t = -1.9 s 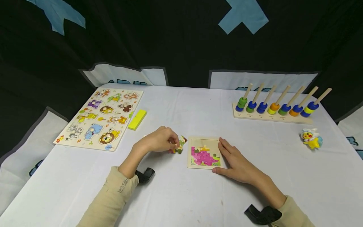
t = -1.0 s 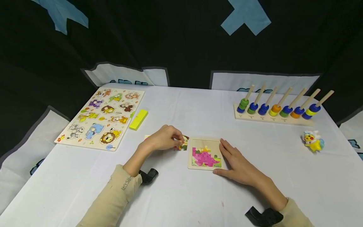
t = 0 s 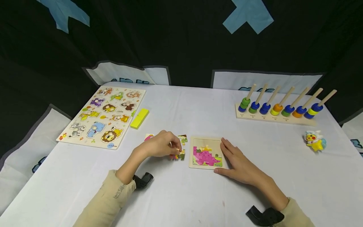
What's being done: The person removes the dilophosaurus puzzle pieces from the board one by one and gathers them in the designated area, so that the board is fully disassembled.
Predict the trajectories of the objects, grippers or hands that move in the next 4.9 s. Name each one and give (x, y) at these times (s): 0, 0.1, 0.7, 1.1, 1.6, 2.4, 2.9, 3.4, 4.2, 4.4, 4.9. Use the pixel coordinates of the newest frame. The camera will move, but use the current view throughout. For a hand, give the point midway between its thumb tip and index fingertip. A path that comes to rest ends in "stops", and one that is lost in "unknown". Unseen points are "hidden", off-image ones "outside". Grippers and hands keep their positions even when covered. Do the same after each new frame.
left hand: (175, 152) (175, 154) (177, 156) (176, 155) (175, 154) (191, 147) (204, 152) (202, 151) (206, 149) (209, 149) (207, 144)

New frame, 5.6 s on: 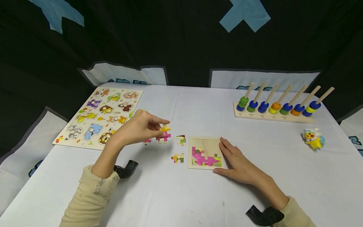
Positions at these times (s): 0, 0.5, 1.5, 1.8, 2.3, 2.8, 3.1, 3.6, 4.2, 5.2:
pink and yellow cross-shaped puzzle piece: (165, 134) (159, 156) (160, 156) stops
left hand: (165, 131) (158, 150) (156, 152) (156, 153) (155, 152) (169, 144) (187, 141) (192, 150) stops

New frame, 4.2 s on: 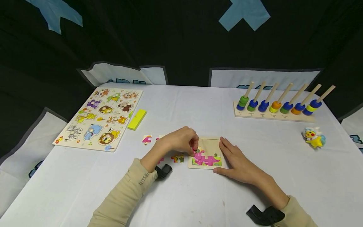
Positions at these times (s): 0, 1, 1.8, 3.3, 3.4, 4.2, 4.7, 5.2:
pink puzzle piece with dark green spot: (199, 151) (198, 151) (208, 149) (147, 147) (144, 149) (141, 156) stops
left hand: (190, 153) (191, 152) (202, 151) (143, 148) (140, 149) (137, 155) stops

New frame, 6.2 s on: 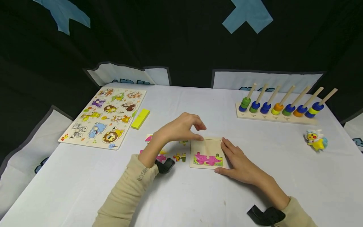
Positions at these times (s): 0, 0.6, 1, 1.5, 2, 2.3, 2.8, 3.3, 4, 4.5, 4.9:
green corner puzzle piece with pink tail: (218, 161) (218, 161) (219, 161) (219, 160) (219, 156) (219, 150) (212, 140) (209, 139) (182, 154) (182, 173) (179, 175)
left hand: (198, 134) (211, 155) (212, 160) (213, 159) (214, 155) (214, 149) (208, 139) (206, 136) (179, 151) (177, 168) (175, 171)

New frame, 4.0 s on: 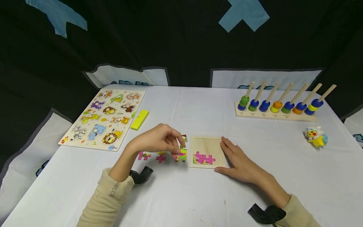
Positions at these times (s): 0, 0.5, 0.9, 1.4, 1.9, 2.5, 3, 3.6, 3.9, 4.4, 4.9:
green corner puzzle piece with pink tail: (181, 154) (181, 173) (178, 175) stops
left hand: (178, 151) (177, 168) (174, 171) (174, 170) (172, 167) (171, 167) (175, 162) (198, 154) (197, 156) stops

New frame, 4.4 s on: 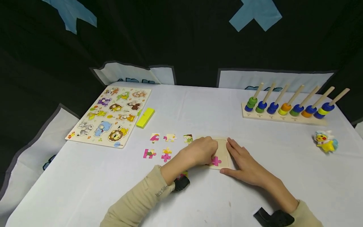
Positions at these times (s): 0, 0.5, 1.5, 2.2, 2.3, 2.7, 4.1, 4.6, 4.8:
mostly pink edge puzzle piece: (215, 161) (215, 162) (213, 156) (210, 151) (208, 149) (203, 148) (162, 169) (163, 176) (163, 175)
left hand: (203, 159) (203, 158) (204, 155) (203, 151) (200, 150) (196, 147) (155, 166) (156, 172) (155, 171)

